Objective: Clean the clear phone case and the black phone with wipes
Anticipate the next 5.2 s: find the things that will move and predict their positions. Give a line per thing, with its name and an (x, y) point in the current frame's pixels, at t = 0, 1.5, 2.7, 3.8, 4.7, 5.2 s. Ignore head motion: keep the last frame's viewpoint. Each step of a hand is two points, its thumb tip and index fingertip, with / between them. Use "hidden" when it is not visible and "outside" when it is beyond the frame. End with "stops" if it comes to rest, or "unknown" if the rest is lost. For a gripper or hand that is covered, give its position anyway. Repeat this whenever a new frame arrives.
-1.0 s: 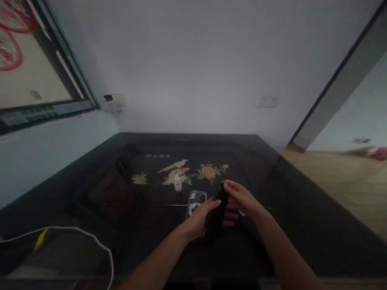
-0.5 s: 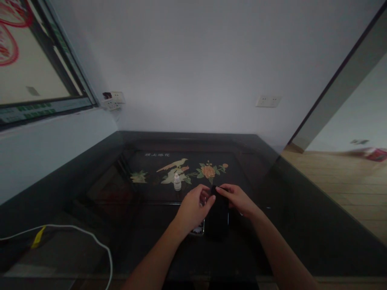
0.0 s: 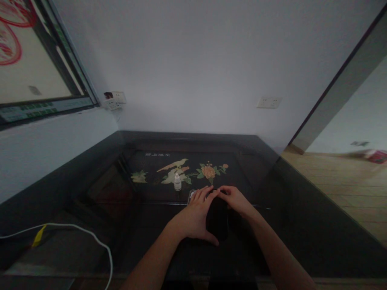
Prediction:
small clear bottle: (177, 184) (177, 184) hidden (193, 184) (206, 194) (204, 196)
white spray cap with tube: (177, 176) (177, 176) hidden (196, 174) (216, 187) (216, 189)
left hand: (220, 249)/(222, 191) (216, 245)/(218, 192) (194, 180)/(191, 179) (199, 184)/(197, 179) (212, 196)/(216, 192) (211, 196)/(212, 192)
right hand: (215, 191)/(215, 195) (216, 191)/(216, 195) (231, 183)/(235, 191) (212, 189)/(213, 187) stops

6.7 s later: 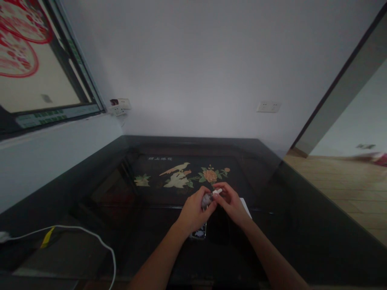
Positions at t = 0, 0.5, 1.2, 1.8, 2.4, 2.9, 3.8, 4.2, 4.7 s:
small clear bottle: (206, 200) (208, 199) (204, 195) (186, 188) (184, 188) stops
white spray cap with tube: (217, 192) (217, 192) (225, 184) (229, 182) (230, 182) (239, 182) (238, 184) (233, 184) (229, 183)
left hand: (215, 202)/(213, 197) (217, 206)/(212, 194) (211, 197)/(208, 193) (192, 188)/(189, 185) (187, 190)/(185, 188) (190, 185)/(180, 181) (182, 179)/(180, 179) (190, 190)/(179, 183) (186, 190)/(182, 189)
right hand: (214, 194)/(214, 188) (214, 195)/(213, 189) (224, 183)/(222, 181) (232, 179)/(228, 180) (231, 179)/(229, 180) (242, 177)/(236, 180) (238, 180)/(234, 182) (234, 180)/(229, 179) (232, 180)/(229, 178)

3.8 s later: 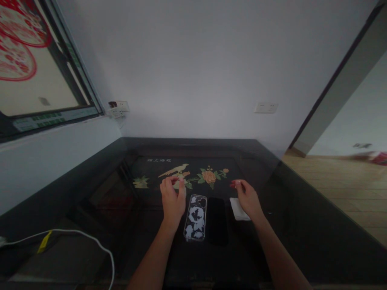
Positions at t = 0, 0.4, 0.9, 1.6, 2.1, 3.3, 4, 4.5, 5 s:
small clear bottle: (181, 188) (182, 190) (182, 189) (197, 193) (202, 196) (203, 199) (203, 198) (205, 202) (204, 198)
white spray cap with tube: (236, 184) (231, 185) (228, 183) (225, 184) (216, 192) (217, 194) (216, 193) (219, 198) (216, 193)
left hand: (181, 180)/(179, 181) (189, 191)/(178, 184) (185, 191)/(181, 190) (204, 195)/(202, 188) (210, 202)/(207, 192) (212, 203)/(209, 195) (211, 202)/(208, 195) (214, 208)/(211, 199) (212, 203)/(209, 197)
right hand: (236, 180)/(232, 183) (233, 180)/(228, 179) (230, 180)/(227, 179) (227, 182)/(225, 181) (215, 192)/(214, 190) (216, 195)/(213, 195) (215, 193)/(213, 192) (214, 194)/(220, 205) (215, 194)/(212, 192)

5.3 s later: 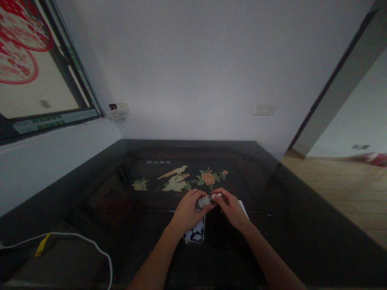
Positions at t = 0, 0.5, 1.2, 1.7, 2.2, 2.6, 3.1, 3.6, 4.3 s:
small clear bottle: (204, 201) (204, 201) (202, 200) (186, 190) (181, 191) stops
white spray cap with tube: (216, 197) (215, 196) (213, 195) (188, 184) (180, 186) stops
white wipe: (243, 209) (243, 209) (243, 209) (243, 209) (243, 209) (243, 209) (243, 209) (243, 209) (235, 212)
left hand: (213, 207)/(210, 200) (211, 206)/(209, 200) (209, 203)/(209, 197) (191, 190)/(188, 186) (185, 192)/(182, 188) (186, 193)/(182, 190) (189, 189)/(177, 181) (198, 198)/(190, 211) (192, 206)/(187, 211)
right hand: (214, 196)/(212, 197) (213, 196)/(213, 197) (213, 196)/(211, 191) (222, 189)/(218, 188) (221, 189)/(218, 189) (220, 190)/(217, 191) (227, 189)/(224, 189) (235, 196)/(234, 194) (231, 199)/(230, 196)

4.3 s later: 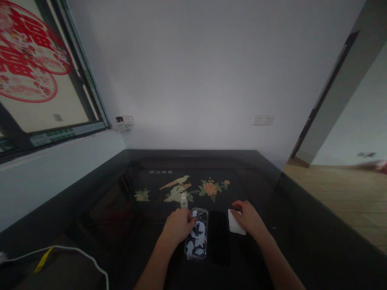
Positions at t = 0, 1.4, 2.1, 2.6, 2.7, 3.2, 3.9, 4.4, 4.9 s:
clear patterned phone case: (197, 234) (205, 224) (209, 225) (215, 226) (215, 226) (208, 227) (208, 221) (208, 221) (208, 224)
white wipe: (236, 223) (231, 206) (226, 198) (213, 209) (213, 213) (217, 208) (210, 220) (216, 218) (212, 208)
left hand: (193, 218)/(189, 223) (201, 210)/(197, 217) (204, 210)/(200, 215) (208, 211)/(208, 206) (207, 210)/(207, 205) (205, 207)/(206, 207) (202, 204)/(201, 204) (202, 204)/(202, 205) (206, 207)/(206, 206)
right hand: (233, 210)/(232, 207) (235, 196)/(234, 195) (226, 197)/(224, 195) (214, 214)/(205, 206) (212, 219)/(205, 211) (218, 203)/(216, 205) (209, 229)/(203, 223) (214, 209)/(211, 210) (213, 213)/(208, 205)

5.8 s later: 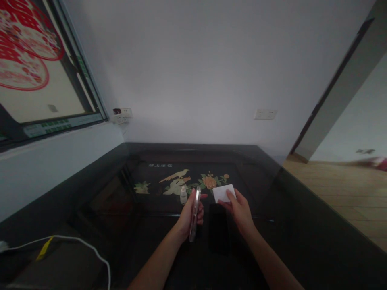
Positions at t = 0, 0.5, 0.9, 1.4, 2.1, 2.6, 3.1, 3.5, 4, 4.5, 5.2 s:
clear patterned phone case: (195, 215) (207, 225) (203, 218) (202, 215) (203, 217) (202, 215) (203, 216) (203, 217) (203, 217) (201, 215) (200, 223)
white wipe: (223, 193) (216, 194) (207, 202) (208, 222) (216, 192) (206, 219) (214, 204) (217, 197) (207, 211) (205, 234) (235, 194)
left hand: (195, 189)/(206, 197) (204, 197)/(219, 210) (199, 193)/(212, 198) (196, 191)/(210, 202) (198, 193)/(212, 200) (198, 192)/(210, 199) (197, 192)/(212, 199) (197, 192)/(210, 201) (197, 192)/(210, 200) (196, 191)/(209, 197) (212, 207)/(208, 195)
right hand: (227, 189)/(224, 190) (219, 196)/(216, 189) (208, 210)/(203, 204) (208, 220)/(206, 220) (220, 197)/(218, 189) (205, 225)/(200, 220) (216, 199)/(214, 199) (217, 200)/(215, 198) (208, 218)/(201, 213) (206, 236)/(204, 235) (236, 191)/(236, 190)

